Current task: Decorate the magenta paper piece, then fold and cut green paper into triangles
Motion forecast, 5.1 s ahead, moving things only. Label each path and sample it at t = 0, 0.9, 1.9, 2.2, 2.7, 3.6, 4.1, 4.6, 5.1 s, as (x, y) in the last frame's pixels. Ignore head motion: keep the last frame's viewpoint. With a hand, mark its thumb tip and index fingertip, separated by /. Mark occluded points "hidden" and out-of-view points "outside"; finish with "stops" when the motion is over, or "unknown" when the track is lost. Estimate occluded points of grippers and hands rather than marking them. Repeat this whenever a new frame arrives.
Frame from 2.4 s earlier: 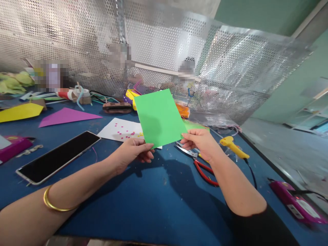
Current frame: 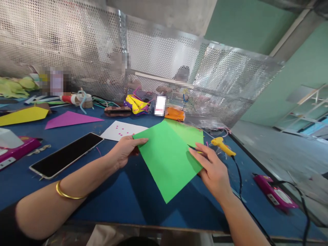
bright green paper sheet: (168, 157) (158, 185) (158, 186) (161, 208) (159, 201) (152, 192) (152, 206) (156, 204) (162, 186)
left hand: (151, 140)/(146, 142) (148, 200)/(152, 188) (131, 227)/(145, 210) (134, 199)/(148, 187) (127, 191)/(143, 182) (121, 216)/(142, 201) (127, 182)/(140, 174) (123, 199)/(132, 200) (125, 190)/(129, 193)
right hand: (203, 161)/(189, 150) (175, 216)/(162, 213) (182, 218)/(170, 210) (197, 217)/(187, 217) (196, 208)/(179, 199) (191, 211)/(178, 193) (192, 193)/(177, 183) (190, 209)/(175, 194) (169, 203)/(169, 215)

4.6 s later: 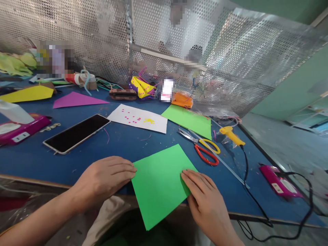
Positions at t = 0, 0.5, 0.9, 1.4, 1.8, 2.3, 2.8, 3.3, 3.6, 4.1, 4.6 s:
bright green paper sheet: (162, 182) (168, 167) (167, 166) (165, 165) (165, 164) (163, 162) stops
left hand: (130, 176)/(139, 177) (132, 168)/(136, 171) (134, 165)/(132, 171) (133, 161)/(129, 170) (137, 160)/(128, 168) (136, 162)/(127, 168) (135, 161)/(125, 169) (133, 162)/(126, 169) (131, 174)/(151, 165) (153, 198)/(159, 171) (151, 206)/(162, 176)
right hand: (194, 188)/(180, 175) (175, 182)/(174, 192) (174, 174)/(179, 188) (175, 169)/(175, 174) (174, 167)/(175, 169) (174, 160)/(175, 168) (172, 159)/(174, 167) stops

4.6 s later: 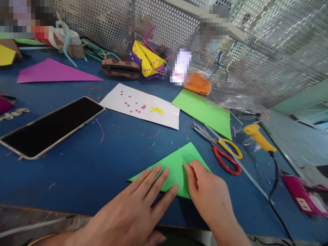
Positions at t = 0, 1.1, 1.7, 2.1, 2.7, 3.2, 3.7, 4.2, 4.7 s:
bright green paper sheet: (174, 171) (183, 174) (184, 171) (184, 171) (186, 176) (191, 177) (206, 167) (206, 134) (195, 146)
left hand: (161, 230)/(176, 191) (166, 231)/(185, 192) (165, 224)/(186, 191) (164, 226)/(187, 192) (144, 221)/(148, 181) (141, 193)/(153, 178) (167, 142)/(143, 118) (215, 60)/(212, 64) (205, 73)/(200, 90)
right hand: (188, 166)/(190, 176) (219, 197)/(220, 188) (187, 230)/(182, 200) (191, 225)/(187, 197) (211, 219)/(189, 195) (210, 213)/(193, 192) (248, 160)/(232, 154) (229, 133)/(223, 136) (213, 139)/(207, 141)

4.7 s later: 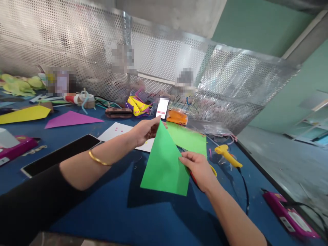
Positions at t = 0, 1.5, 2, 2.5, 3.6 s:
bright green paper sheet: (166, 165) (164, 183) (167, 188) (168, 191) (169, 197)
left hand: (165, 117)/(166, 126) (168, 132)/(168, 136) (171, 136)/(171, 141) (171, 136)/(169, 141) (173, 143)/(171, 149)
right hand: (177, 159)/(177, 162) (174, 160)/(178, 169) (172, 161)/(177, 170) stops

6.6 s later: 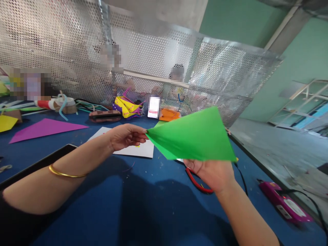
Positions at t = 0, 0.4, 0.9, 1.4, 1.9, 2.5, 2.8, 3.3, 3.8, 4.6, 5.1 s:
bright green paper sheet: (194, 137) (188, 135) (188, 134) (177, 145) (149, 114) (148, 129) (143, 125) (138, 122) (133, 120) (138, 124) (149, 126)
scissors with red and yellow handles: (194, 174) (194, 174) (194, 174) (194, 174) (194, 174) (194, 174) (194, 174) (186, 170) (189, 177) hidden hidden
long translucent glue stick: hidden hidden hidden hidden (214, 180) (222, 169) (224, 172) (221, 176) stops
left hand: (148, 133)/(146, 134) (150, 133)/(149, 133) (151, 142)/(152, 143) (153, 160)/(146, 163) (152, 135)/(149, 136) (152, 150)/(147, 152) (150, 146)/(145, 149) (150, 145)/(145, 146) (149, 144)/(146, 144) (155, 155)/(160, 148) unknown

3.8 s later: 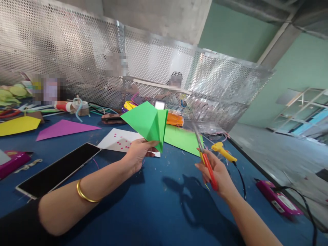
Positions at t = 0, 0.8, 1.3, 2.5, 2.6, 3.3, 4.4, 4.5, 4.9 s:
bright green paper sheet: (148, 122) (154, 125) (162, 127) (160, 121) (157, 122) (139, 116) (142, 122) stops
scissors with red and yellow handles: (203, 156) (177, 156) (191, 148) (192, 145) (192, 143) (176, 151) (176, 153) stops
left hand: (161, 143)/(158, 143) (168, 150)/(171, 146) unknown
right hand: (195, 164)/(197, 150) (170, 152)/(167, 157) (177, 151)/(176, 154) (175, 152)/(177, 145) (178, 150)/(178, 145) (177, 168)/(167, 163) (174, 166)/(167, 165) (174, 166)/(167, 165) (173, 164)/(168, 167)

